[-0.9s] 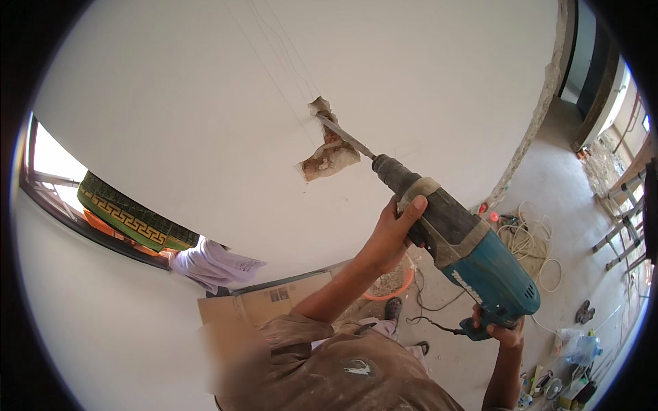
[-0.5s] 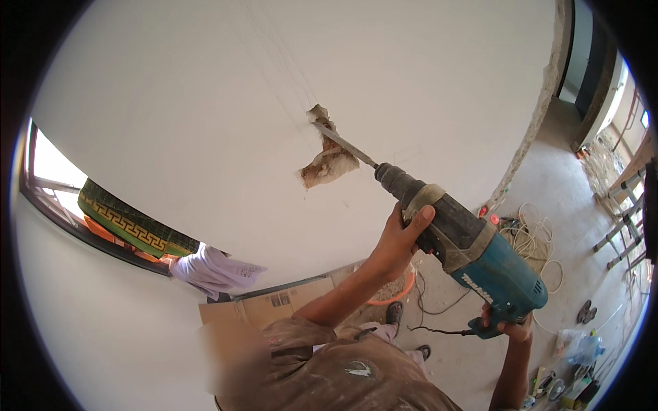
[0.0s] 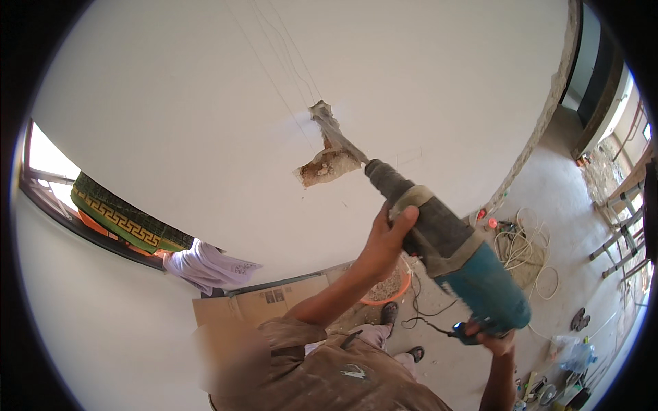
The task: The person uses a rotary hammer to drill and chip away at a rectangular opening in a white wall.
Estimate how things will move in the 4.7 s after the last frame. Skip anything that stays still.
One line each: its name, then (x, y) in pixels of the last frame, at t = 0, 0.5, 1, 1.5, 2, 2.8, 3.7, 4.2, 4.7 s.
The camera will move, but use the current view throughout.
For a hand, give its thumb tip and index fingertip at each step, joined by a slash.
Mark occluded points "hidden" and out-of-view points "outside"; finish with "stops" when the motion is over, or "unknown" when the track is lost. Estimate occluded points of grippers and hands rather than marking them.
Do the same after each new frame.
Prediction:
teal Makita rotary hammer: (452, 247) (388, 294) (413, 301) (397, 274) (423, 264) (498, 195) (476, 243) (460, 348) (457, 397)
left hand: (406, 207)/(414, 200) (348, 229)/(386, 231) (375, 240)/(404, 243) (354, 204)/(387, 212) (374, 195)/(402, 200) (383, 132)/(426, 123) (378, 168)/(424, 157) (449, 304)/(454, 300) (459, 356)/(470, 356)
right hand: (473, 341)/(474, 324) (398, 377)/(433, 340) (415, 383)/(452, 339) (407, 363)/(446, 317) (430, 359)/(444, 328) (554, 360)/(573, 260) (522, 352)/(546, 274) (449, 400)/(471, 371) outside/(465, 409)

